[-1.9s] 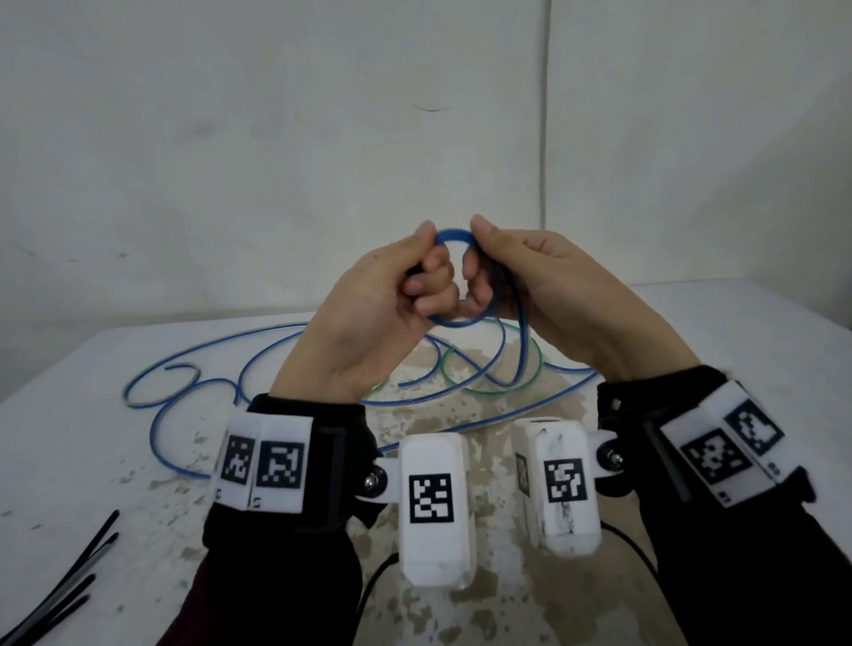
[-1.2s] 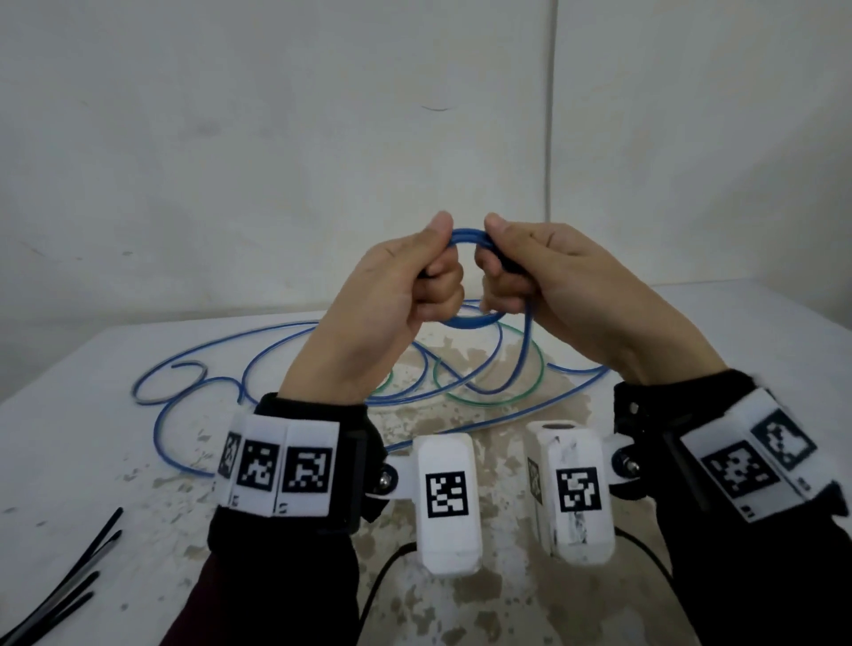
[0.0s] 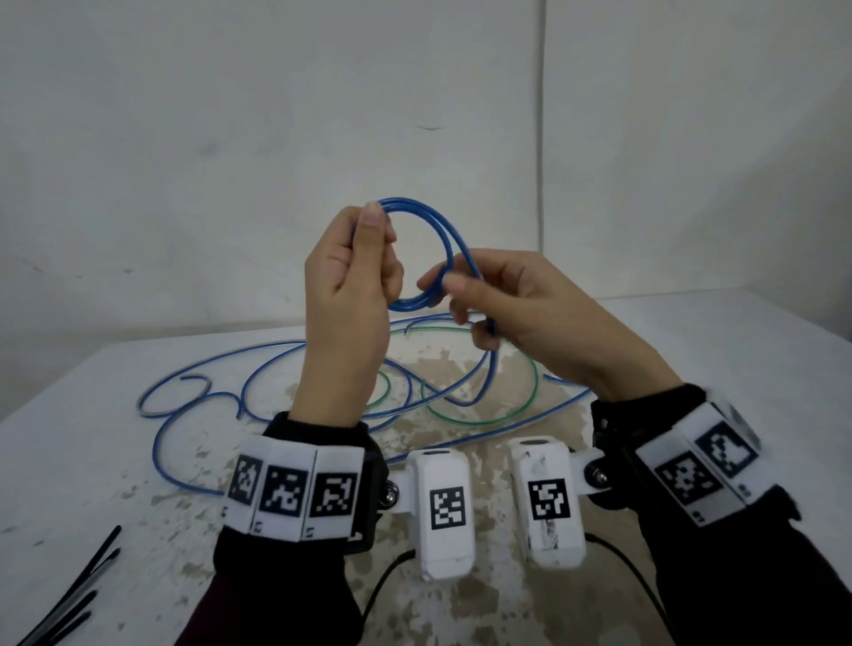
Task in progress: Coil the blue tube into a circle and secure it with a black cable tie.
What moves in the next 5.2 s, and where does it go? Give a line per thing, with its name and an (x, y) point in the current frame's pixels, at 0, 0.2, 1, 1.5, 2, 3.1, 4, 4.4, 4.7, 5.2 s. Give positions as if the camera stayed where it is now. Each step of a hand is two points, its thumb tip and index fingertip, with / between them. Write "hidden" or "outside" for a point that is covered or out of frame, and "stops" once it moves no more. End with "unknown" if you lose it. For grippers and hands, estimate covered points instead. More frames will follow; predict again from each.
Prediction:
blue tube: (437, 226) (427, 224) (452, 344) (452, 345) (456, 238) (453, 224) (456, 247) (449, 253) (449, 252) (443, 259)
left hand: (366, 208)/(391, 247) (358, 205)/(383, 247) (441, 254)/(433, 295) (438, 243)/(437, 293) (427, 229)/(434, 271) (422, 218)/(423, 275) (428, 242)/(437, 284) (425, 241)/(440, 291) (423, 235)/(424, 288) (430, 259)/(422, 312)
right hand: (447, 273)/(422, 291) (456, 248)/(408, 285) (457, 242)/(467, 300) (463, 242)/(458, 295) (470, 234)/(447, 287) (474, 227)/(465, 276) (470, 231)/(462, 280) (466, 237)/(470, 286) (466, 235)/(461, 285) (454, 247)/(467, 299)

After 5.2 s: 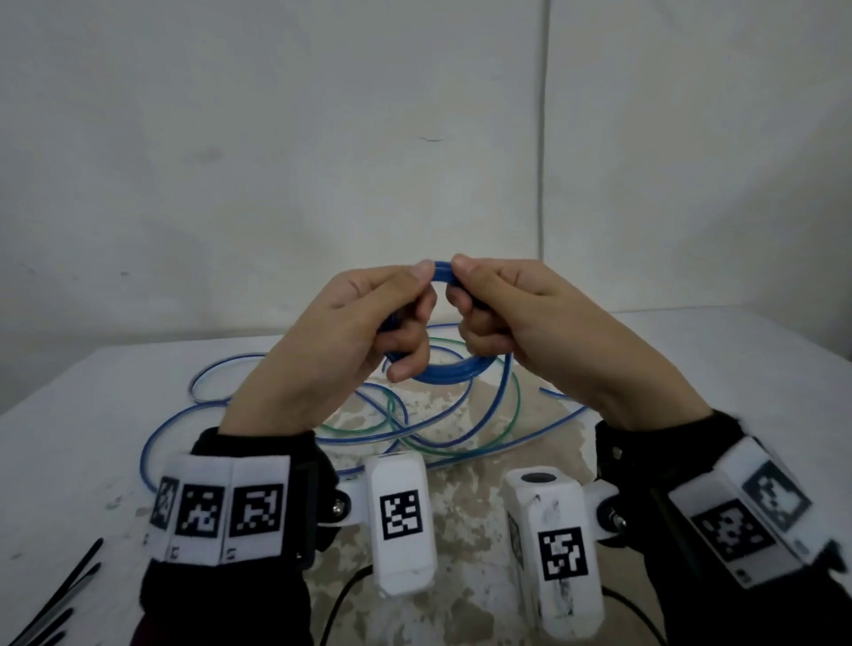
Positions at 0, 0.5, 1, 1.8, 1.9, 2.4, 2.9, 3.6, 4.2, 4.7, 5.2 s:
blue tube: (443, 272) (447, 248) (445, 222) (443, 242) (445, 217) (445, 251) (453, 243) (451, 235) (449, 271) (440, 240) (450, 215)
left hand: (430, 272)/(420, 325) (427, 237)/(423, 290) (393, 215)/(411, 276) (408, 232)/(418, 296) (385, 203)/(405, 276) (426, 249)/(429, 305) (427, 232)/(420, 294) (417, 226)/(415, 291) (431, 248)/(421, 311) (410, 231)/(396, 290) (394, 213)/(397, 281)
right hand: (454, 259)/(467, 313) (468, 238)/(452, 290) (476, 233)/(444, 278) (467, 244)/(457, 292) (472, 231)/(445, 279) (462, 243)/(465, 294) (478, 231)/(459, 287) (473, 230)/(453, 286) (465, 247)/(465, 302) (465, 239)/(442, 288) (483, 231)/(470, 282)

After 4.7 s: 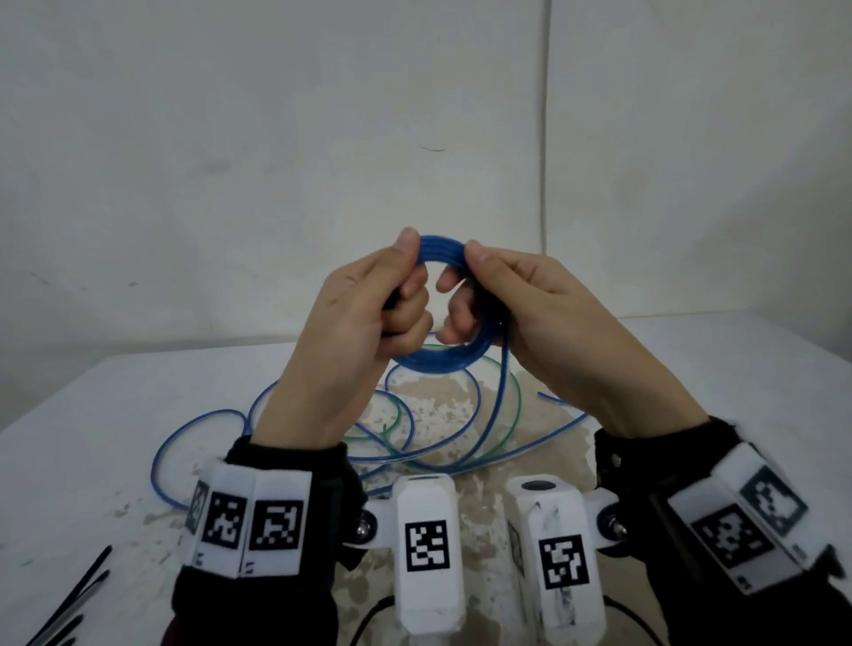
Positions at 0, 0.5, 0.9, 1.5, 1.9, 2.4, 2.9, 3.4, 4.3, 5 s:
blue tube: (443, 250) (452, 226) (452, 239) (449, 256) (442, 252) (461, 262) (486, 223) (490, 213) (453, 282) (460, 255)
left hand: (414, 242)/(400, 299) (398, 224)/(402, 291) (410, 235)/(414, 298) (406, 235)/(408, 302) (401, 240)/(405, 301) (441, 265)/(452, 310) (450, 295)/(465, 287) (472, 302)/(481, 291) (423, 280)/(414, 318) (430, 262)/(429, 314)
right hand: (467, 249)/(445, 297) (485, 240)/(473, 291) (482, 246)/(471, 296) (475, 252)/(454, 302) (472, 253)/(451, 308) (483, 252)/(465, 304) (532, 228)/(507, 270) (539, 226)/(511, 256) (484, 287)/(450, 327) (492, 256)/(484, 302)

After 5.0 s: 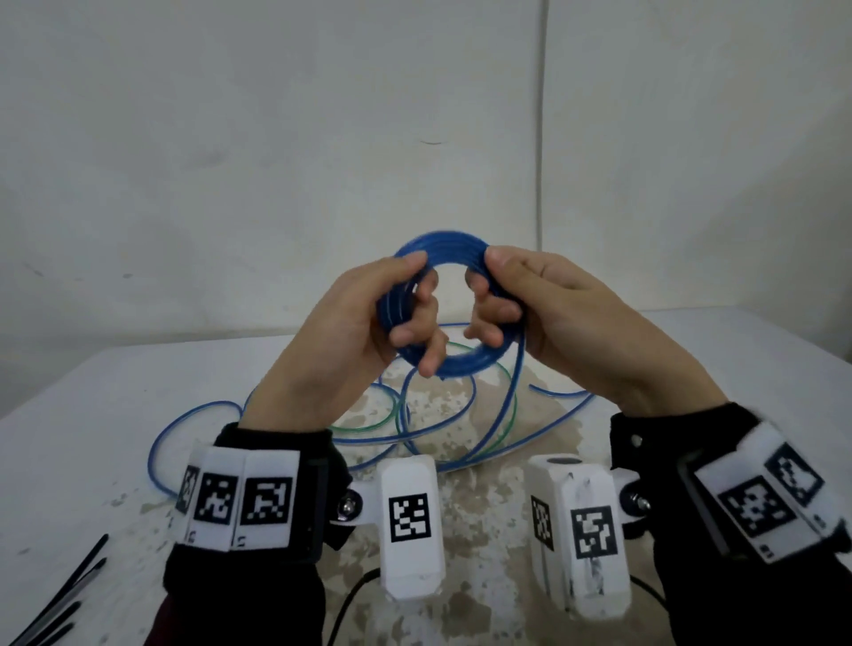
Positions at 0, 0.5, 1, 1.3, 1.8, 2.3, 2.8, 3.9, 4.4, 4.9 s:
blue tube: (454, 248) (454, 247) (463, 299) (461, 259) (441, 237) (448, 267) (438, 266) (396, 213) (404, 220) (422, 235)
left hand: (424, 254)/(423, 305) (420, 249)/(422, 300) (450, 284)/(440, 331) (434, 261)/(433, 308) (393, 230)/(404, 283) (420, 259)/(410, 308) (410, 249)/(393, 303) (337, 211)/(344, 263) (356, 214)/(361, 265) (387, 226)/(377, 285)
right hand: (486, 249)/(478, 294) (488, 243)/(471, 291) (463, 267)/(460, 325) (486, 247)/(476, 295) (481, 248)/(445, 286) (468, 255)/(453, 306) (465, 257)/(447, 311) (470, 313)/(451, 336) (516, 288)/(492, 323) (507, 231)/(477, 248)

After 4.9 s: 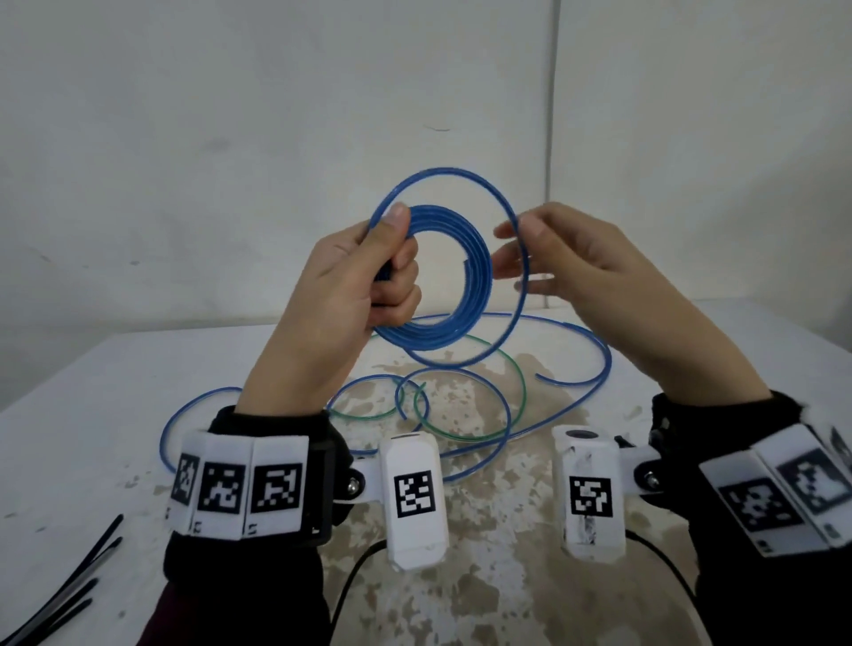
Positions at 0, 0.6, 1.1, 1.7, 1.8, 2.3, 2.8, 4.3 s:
blue tube: (437, 220) (462, 254) (434, 202) (475, 274) (477, 295) (458, 218) (472, 223) (482, 290)
left hand: (402, 211)/(393, 269) (441, 236)/(416, 293) (376, 190)/(388, 257) (454, 264)/(453, 322) (455, 281)/(461, 337) (404, 209)/(422, 265) (429, 216)/(438, 270) (467, 279)/(437, 328)
right hand: (522, 217)/(491, 234) (490, 246)/(487, 295) (493, 248)/(444, 276) (491, 252)/(491, 309) (480, 263)/(483, 325) (502, 220)/(461, 268) (540, 208)/(509, 256) (483, 252)/(489, 280)

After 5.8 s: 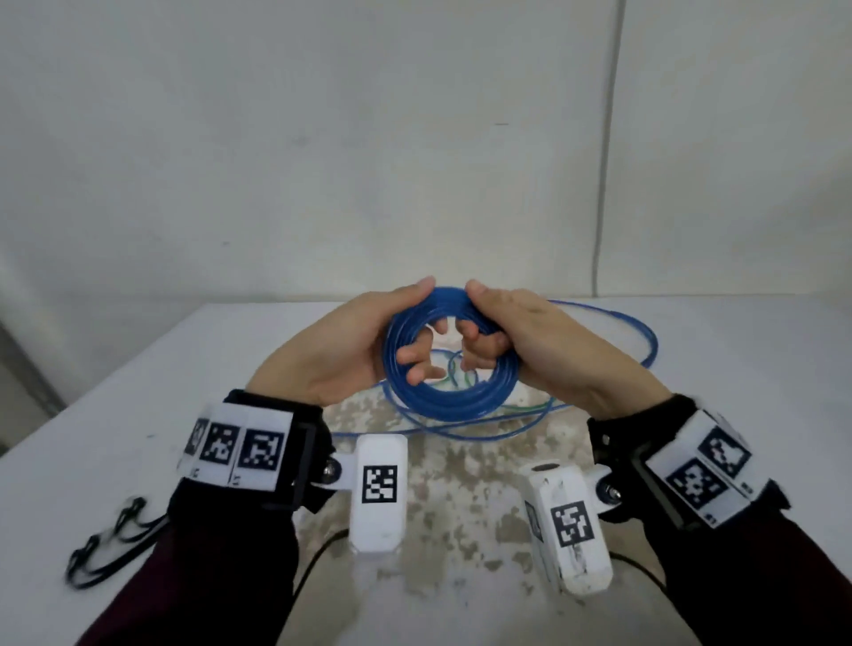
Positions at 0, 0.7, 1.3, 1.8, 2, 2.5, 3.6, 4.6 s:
blue tube: (450, 302) (304, 375) (224, 425) (213, 433) (216, 429) (359, 348) (519, 285) (494, 275)
black cable tie: hidden hidden hidden hidden (189, 415) (311, 304) (518, 313) (497, 259)
left hand: (433, 281)/(437, 333) (250, 384)/(261, 415) (133, 513)/(149, 506) (142, 484)/(144, 496) (161, 434)/(163, 438) (316, 297)/(314, 304) (511, 263)/(515, 277) (479, 248)/(492, 255)
right hand: (468, 280)/(469, 333) (331, 355)/(324, 395) (251, 401)/(241, 445) (237, 408)/(227, 452) (241, 404)/(232, 450) (370, 324)/(369, 365) (522, 264)/(524, 303) (502, 255)/(510, 288)

